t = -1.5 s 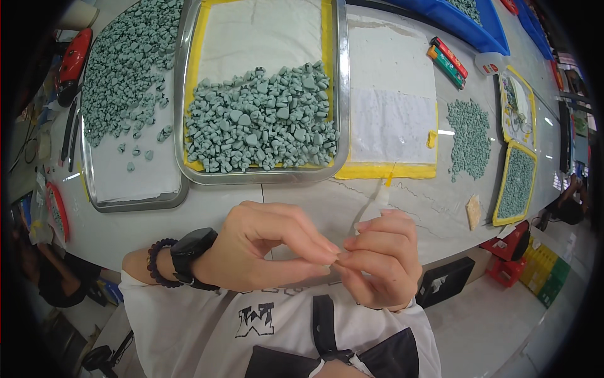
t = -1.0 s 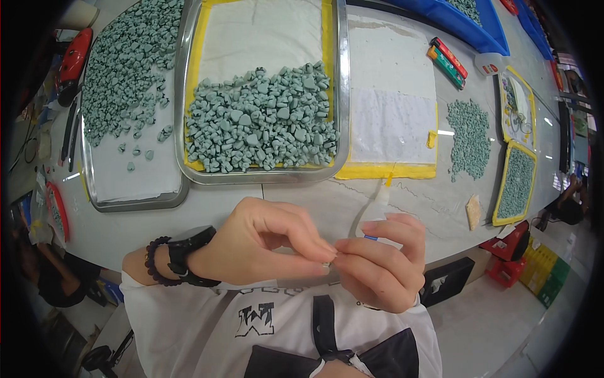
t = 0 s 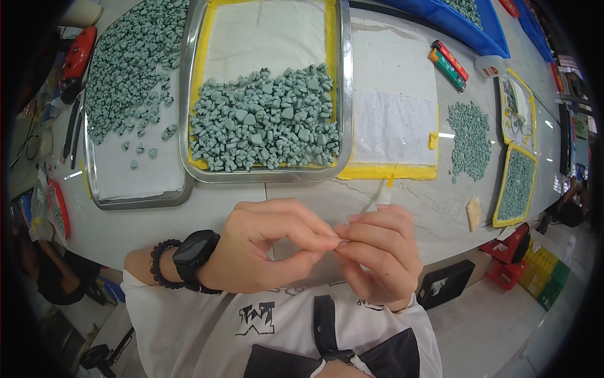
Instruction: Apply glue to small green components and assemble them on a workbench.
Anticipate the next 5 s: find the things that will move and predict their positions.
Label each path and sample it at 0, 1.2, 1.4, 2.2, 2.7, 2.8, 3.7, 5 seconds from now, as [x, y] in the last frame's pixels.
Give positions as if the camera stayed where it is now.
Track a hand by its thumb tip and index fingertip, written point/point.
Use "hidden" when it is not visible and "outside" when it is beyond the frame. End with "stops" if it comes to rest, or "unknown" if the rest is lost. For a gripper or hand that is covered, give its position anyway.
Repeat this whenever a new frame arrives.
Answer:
glue bottle with yellow nozzle: [382, 198] [436, 304] [417, 306] [382, 284] [382, 285] [383, 287] [369, 224] [375, 213]
small green component: hidden hidden [326, 230] [318, 233] [318, 233] [317, 232] [305, 228] [307, 229]
left hand: [307, 253]/[321, 250] [299, 269]/[335, 265] [316, 244]/[335, 220] [310, 248]/[323, 220] [309, 251]/[322, 222] [309, 251]/[322, 222] [298, 241]/[310, 215] [297, 240]/[316, 217]
right hand: [344, 251]/[345, 246] [390, 335]/[419, 279] [388, 350]/[392, 277] [388, 313]/[347, 255] [378, 306]/[346, 255] [380, 305]/[349, 257] [381, 213]/[378, 204] [454, 188]/[458, 187]

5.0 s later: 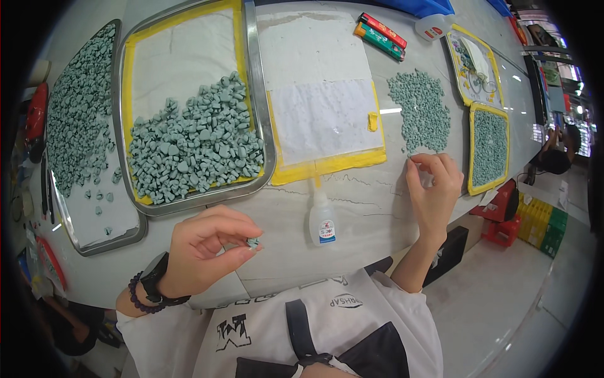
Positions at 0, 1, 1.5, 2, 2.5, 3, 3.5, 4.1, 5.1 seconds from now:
small green component: [252, 243] [272, 265] [269, 257] [272, 259] [272, 260] [271, 257] [275, 271] hidden [242, 259]
left hand: [247, 254]/[257, 229] [263, 278]/[272, 252] [262, 272]/[273, 246] [264, 273]/[271, 249] [264, 277]/[269, 253] [261, 271]/[265, 253] [261, 276]/[267, 270] [256, 272]/[261, 268] [240, 273]/[244, 250]
right hand: [414, 165]/[419, 163] [290, 272]/[284, 266] [290, 268]/[280, 254] [290, 258]/[280, 263] [295, 260]/[283, 264] [293, 260]/[281, 260] [289, 269]/[284, 265] [284, 264]/[278, 258] [288, 270]/[281, 257]

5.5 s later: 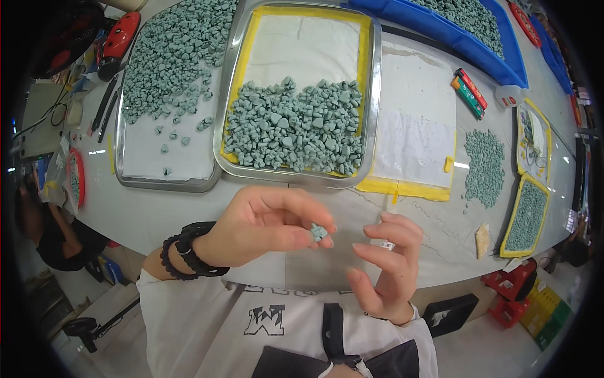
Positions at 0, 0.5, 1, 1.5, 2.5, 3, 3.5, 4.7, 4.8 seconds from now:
glue bottle with yellow nozzle: [387, 227] [387, 227] [387, 227] [410, 295] [383, 280] [388, 283] [395, 241] [397, 207] [397, 207]
small green component: hidden hidden hidden [332, 228] [336, 238] [336, 238] [323, 239] [338, 267] [337, 267]
tiny green piece: hidden hidden hidden hidden hidden hidden hidden [368, 242] [357, 238]
left hand: [299, 239]/[320, 223] [238, 106]/[246, 90] [303, 170]/[323, 162] [318, 231]/[332, 219] [319, 247]/[339, 227] [320, 246]/[339, 229] [313, 243]/[327, 228] [323, 269]/[354, 235] [323, 270]/[357, 234]
right hand: [348, 268]/[355, 249] [357, 275]/[363, 257] [375, 257]/[399, 230] [387, 357]/[398, 292] [381, 306]/[359, 257] [387, 304]/[364, 261] [389, 234]/[391, 212] [377, 254]/[380, 247] [368, 250]/[369, 241]

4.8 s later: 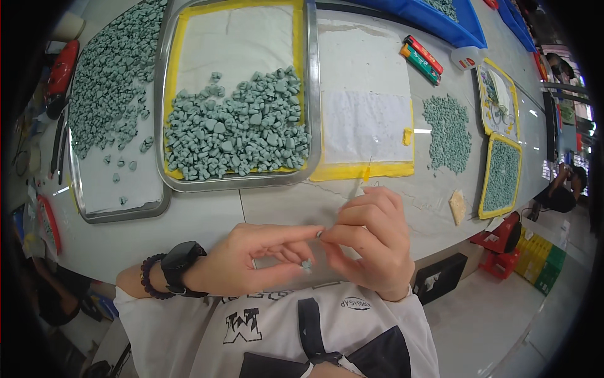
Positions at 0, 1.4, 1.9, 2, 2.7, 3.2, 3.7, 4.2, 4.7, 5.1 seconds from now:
small green component: [306, 266] [303, 260] [300, 272] [301, 273] [300, 249] [297, 248] [301, 252] stops
tiny green piece: [320, 232] [313, 231] [317, 236] [319, 239] [306, 245] hidden hidden hidden hidden hidden
left hand: [293, 271]/[319, 228] [292, 266]/[315, 227] [286, 274]/[314, 233] [289, 279]/[316, 238] [288, 259]/[300, 238] [288, 257]/[298, 242] [288, 259]/[296, 251] [289, 253]/[295, 246] [288, 257]/[292, 253] [288, 260]/[292, 255]
right hand: [335, 241]/[332, 235] [323, 237]/[323, 233] [322, 229]/[325, 233] [323, 234]/[325, 236] [310, 249]/[311, 244] [314, 250]/[307, 250] [317, 256]/[313, 248] [313, 250]/[313, 246] stops

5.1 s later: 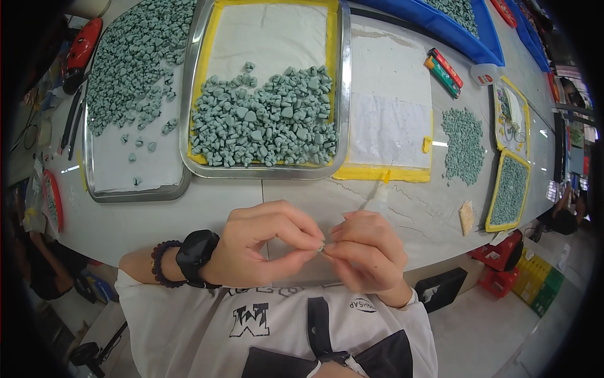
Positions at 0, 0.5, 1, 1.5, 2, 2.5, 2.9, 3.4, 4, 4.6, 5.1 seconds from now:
glue bottle with yellow nozzle: [378, 199] [378, 199] [378, 199] [378, 199] [378, 199] [378, 199] [376, 214] [386, 286] [375, 274] stops
small green component: [248, 67] [248, 67] [248, 67] [248, 67] [248, 67] [248, 67] [277, 136] [317, 230] stops
left hand: [305, 254]/[312, 249] [303, 254]/[312, 249] [305, 256]/[316, 250] [306, 251]/[320, 239] [287, 241]/[307, 227] [248, 64]/[261, 48] [256, 103]/[282, 93] [304, 242]/[321, 217] unknown
right hand: [329, 249]/[332, 246] [328, 250]/[332, 247] [329, 253]/[334, 247] [329, 243]/[335, 237] [351, 298]/[372, 299] outside [356, 230]/[373, 194] [381, 328]/[360, 263] [378, 303]/[346, 252] [365, 298]/[340, 250] [365, 294]/[341, 253]

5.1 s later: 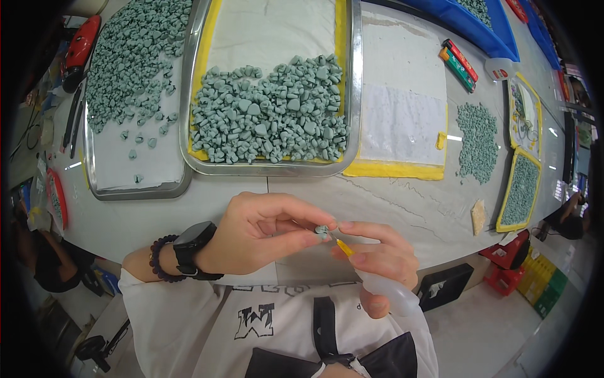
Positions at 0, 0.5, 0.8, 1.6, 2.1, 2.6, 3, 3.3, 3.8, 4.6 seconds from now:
glue bottle with yellow nozzle: [386, 288] [377, 228] [364, 216] stops
small green component: [322, 231] [308, 223] [311, 229] [327, 239] [334, 256] hidden hidden hidden hidden [320, 235]
left hand: [305, 240]/[324, 220] [297, 228]/[309, 208] [298, 233]/[317, 213] [313, 247]/[325, 219] [313, 262]/[329, 252] [315, 262]/[330, 258] [312, 263]/[328, 261] [312, 261]/[330, 257] [306, 252]/[325, 247] [302, 249]/[317, 221]
right hand: [373, 301]/[350, 256] [391, 217]/[390, 210] [470, 199]/[474, 191] [406, 278]/[422, 285] [337, 263]/[347, 253] [329, 261]/[345, 249] [327, 260]/[342, 249] [328, 263]/[342, 254] [335, 250]/[337, 243] outside

